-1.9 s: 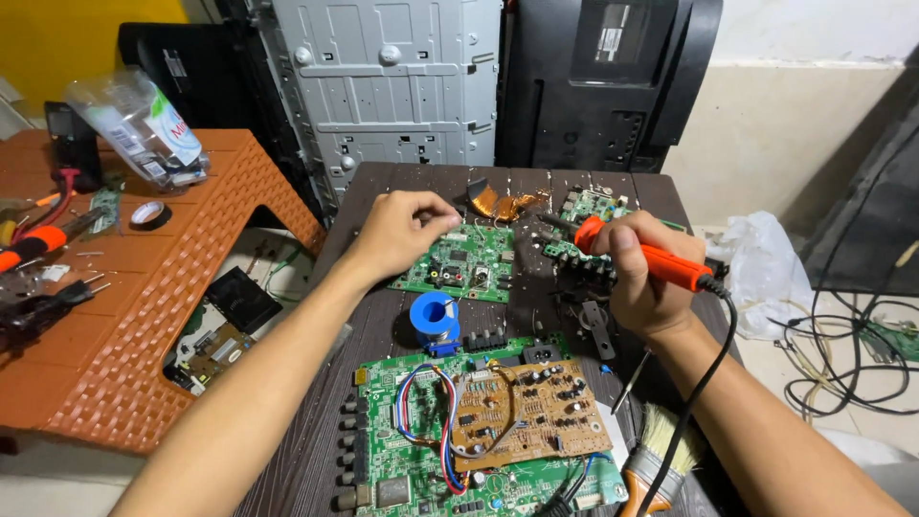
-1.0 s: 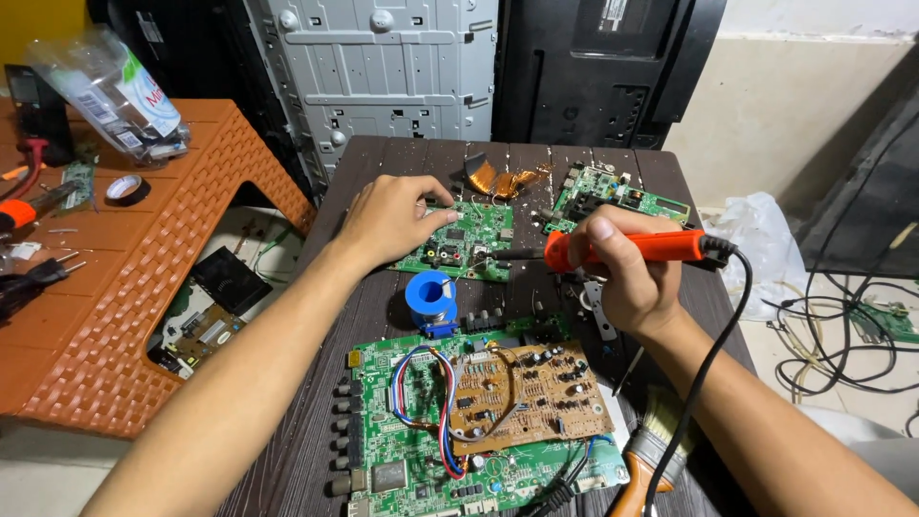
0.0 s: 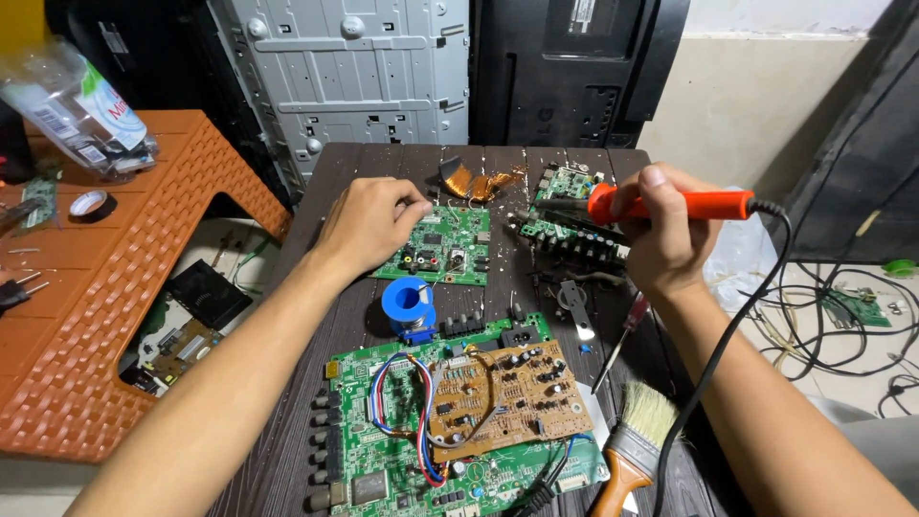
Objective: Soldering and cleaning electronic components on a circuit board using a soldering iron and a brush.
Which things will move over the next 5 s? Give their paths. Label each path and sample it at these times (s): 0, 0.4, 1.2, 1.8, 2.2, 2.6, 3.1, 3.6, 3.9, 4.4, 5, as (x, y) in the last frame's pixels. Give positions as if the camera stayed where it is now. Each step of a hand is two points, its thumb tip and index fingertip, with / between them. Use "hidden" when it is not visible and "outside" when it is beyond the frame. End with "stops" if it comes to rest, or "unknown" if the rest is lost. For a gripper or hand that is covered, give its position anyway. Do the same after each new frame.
orange soldering iron: (638, 204) (598, 226) (593, 233) (590, 235) (590, 233) (591, 232) (586, 236) (584, 237) (581, 239) (592, 225) (579, 226)
right hand: (645, 170)/(613, 209) (596, 197)/(574, 235) (596, 204)/(577, 243) (588, 209)/(570, 246) (592, 205)/(575, 244) (594, 205)/(574, 244) (589, 210)/(571, 247) (584, 211)/(565, 248) (580, 213)/(561, 250) (593, 194)/(574, 235) (578, 191)/(563, 233)

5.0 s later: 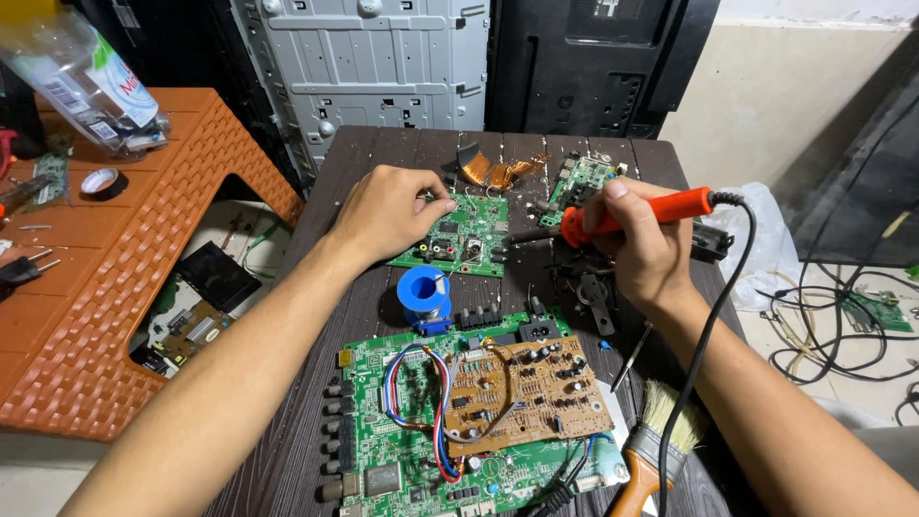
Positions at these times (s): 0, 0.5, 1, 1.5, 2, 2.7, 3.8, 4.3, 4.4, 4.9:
orange soldering iron: (605, 220) (603, 221) (600, 222) (605, 221) (608, 219) (609, 213) (709, 171) (727, 162) stops
left hand: (446, 213)/(445, 211) (446, 211)/(445, 209) (445, 212)/(445, 211) (444, 212)/(445, 210) (444, 214)/(444, 212) (444, 213)/(445, 211) (488, 231)/(485, 227) (551, 264)/(561, 256) (561, 281)/(569, 273) (556, 269)/(560, 264)
right hand: (605, 183)/(586, 227) (602, 181)/(583, 225) (599, 183)/(577, 229) (603, 182)/(581, 227) (603, 182)/(581, 229) (611, 173)/(584, 217) (751, 144)/(689, 166) (742, 141)/(690, 154) stops

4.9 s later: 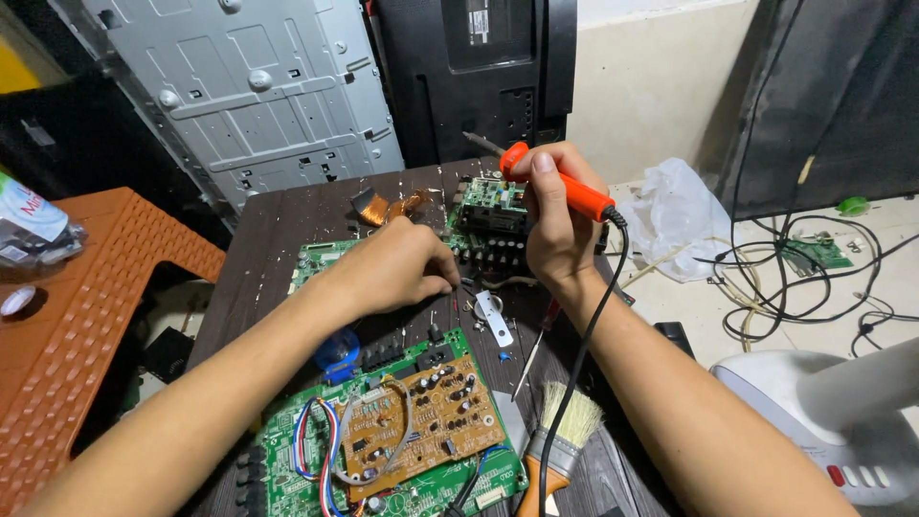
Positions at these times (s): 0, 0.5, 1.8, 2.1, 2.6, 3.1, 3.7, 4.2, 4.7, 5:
orange soldering iron: (543, 172) (505, 196) (470, 232) (471, 231) (470, 232) (471, 233) (476, 233) (476, 228) (469, 233) (468, 233)
small black electronic component: (459, 286) (379, 246) (383, 261) stops
left hand: (450, 291)/(454, 285) (374, 247)/(382, 237) (381, 260)/(384, 248) stops
right hand: (540, 152)/(512, 170) (507, 170)/(485, 196) (462, 204)/(459, 240) (463, 206)/(458, 242) (461, 206)/(460, 241) (459, 203)/(457, 239) (466, 203)/(466, 241) (471, 199)/(467, 236) (467, 205)/(461, 241) (468, 207)/(461, 241)

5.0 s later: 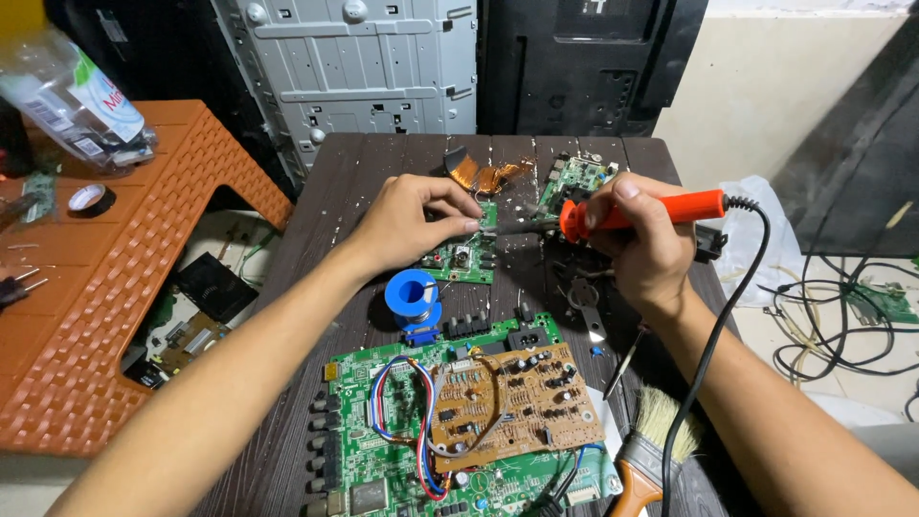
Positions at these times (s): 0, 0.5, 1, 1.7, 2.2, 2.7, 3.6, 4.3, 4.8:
orange soldering iron: (607, 215) (617, 209) (626, 203) stops
small black electronic component: (481, 227) (477, 207) (473, 195) (472, 193) stops
left hand: (476, 227)/(484, 214) (472, 207)/(482, 199) (468, 185)/(472, 180) (470, 185)/(472, 183) (463, 180)/(468, 180) stops
right hand: (622, 187)/(590, 222) (634, 186)/(597, 215) (652, 179)/(606, 205) (654, 180)/(607, 201) (652, 182)/(605, 201) stops

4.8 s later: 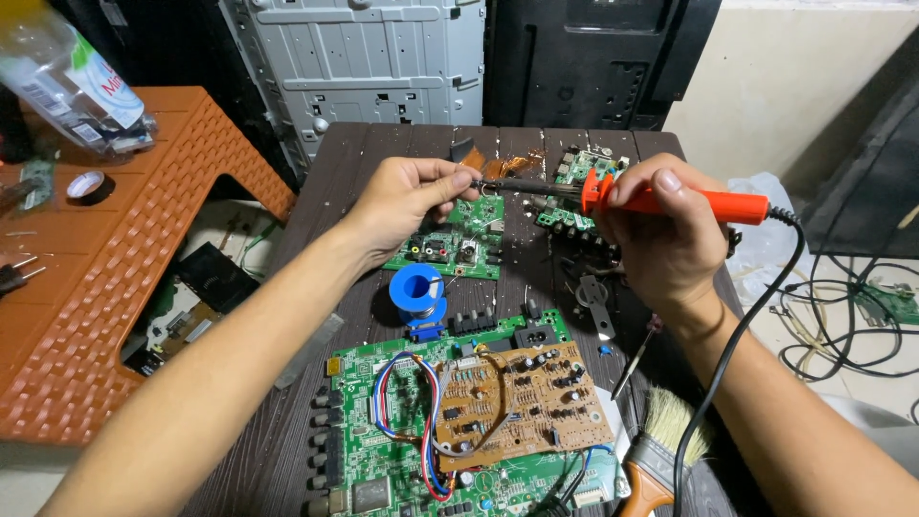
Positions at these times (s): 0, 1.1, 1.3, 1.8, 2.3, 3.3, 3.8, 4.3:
orange soldering iron: (638, 197) (640, 197) (641, 195) (644, 191) (648, 191) (633, 204) (632, 203) (612, 198)
small black electronic component: (475, 182) (476, 183) (476, 183) (476, 184) (480, 185) (483, 200) (498, 209) (490, 197)
left hand: (470, 171)/(475, 172) (470, 172)/(475, 172) (470, 173)/(476, 173) (471, 175)/(477, 172) (475, 181)/(475, 162) (477, 208)/(483, 187) (490, 217)/(498, 197) (483, 205)/(490, 187)
right hand: (667, 182)/(617, 198) (671, 181)/(620, 197) (674, 180)/(619, 196) (681, 179)/(629, 194) (679, 174)/(630, 190) (656, 172)/(612, 208) (643, 171)/(606, 205) (610, 172)/(580, 201)

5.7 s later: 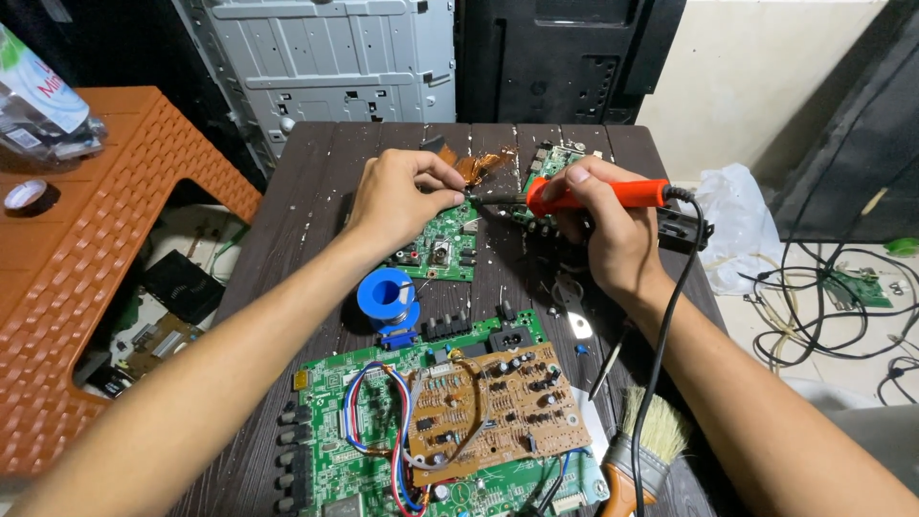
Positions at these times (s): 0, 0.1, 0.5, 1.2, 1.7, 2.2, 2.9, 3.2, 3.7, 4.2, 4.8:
left hand: (455, 201)/(464, 185) (455, 201)/(463, 185) (456, 201)/(464, 185) (455, 201)/(464, 184) (456, 200)/(464, 185) (456, 200)/(465, 185) (457, 201)/(468, 191) (459, 200)/(473, 196) (462, 192)/(473, 188) (471, 190)/(481, 178) (461, 190)/(462, 169)
right hand: (570, 168)/(544, 197) (571, 168)/(544, 197) (582, 166)/(554, 197) (570, 171)/(543, 199) (568, 170)/(540, 199) (573, 170)/(548, 200) (580, 165)/(551, 196) stops

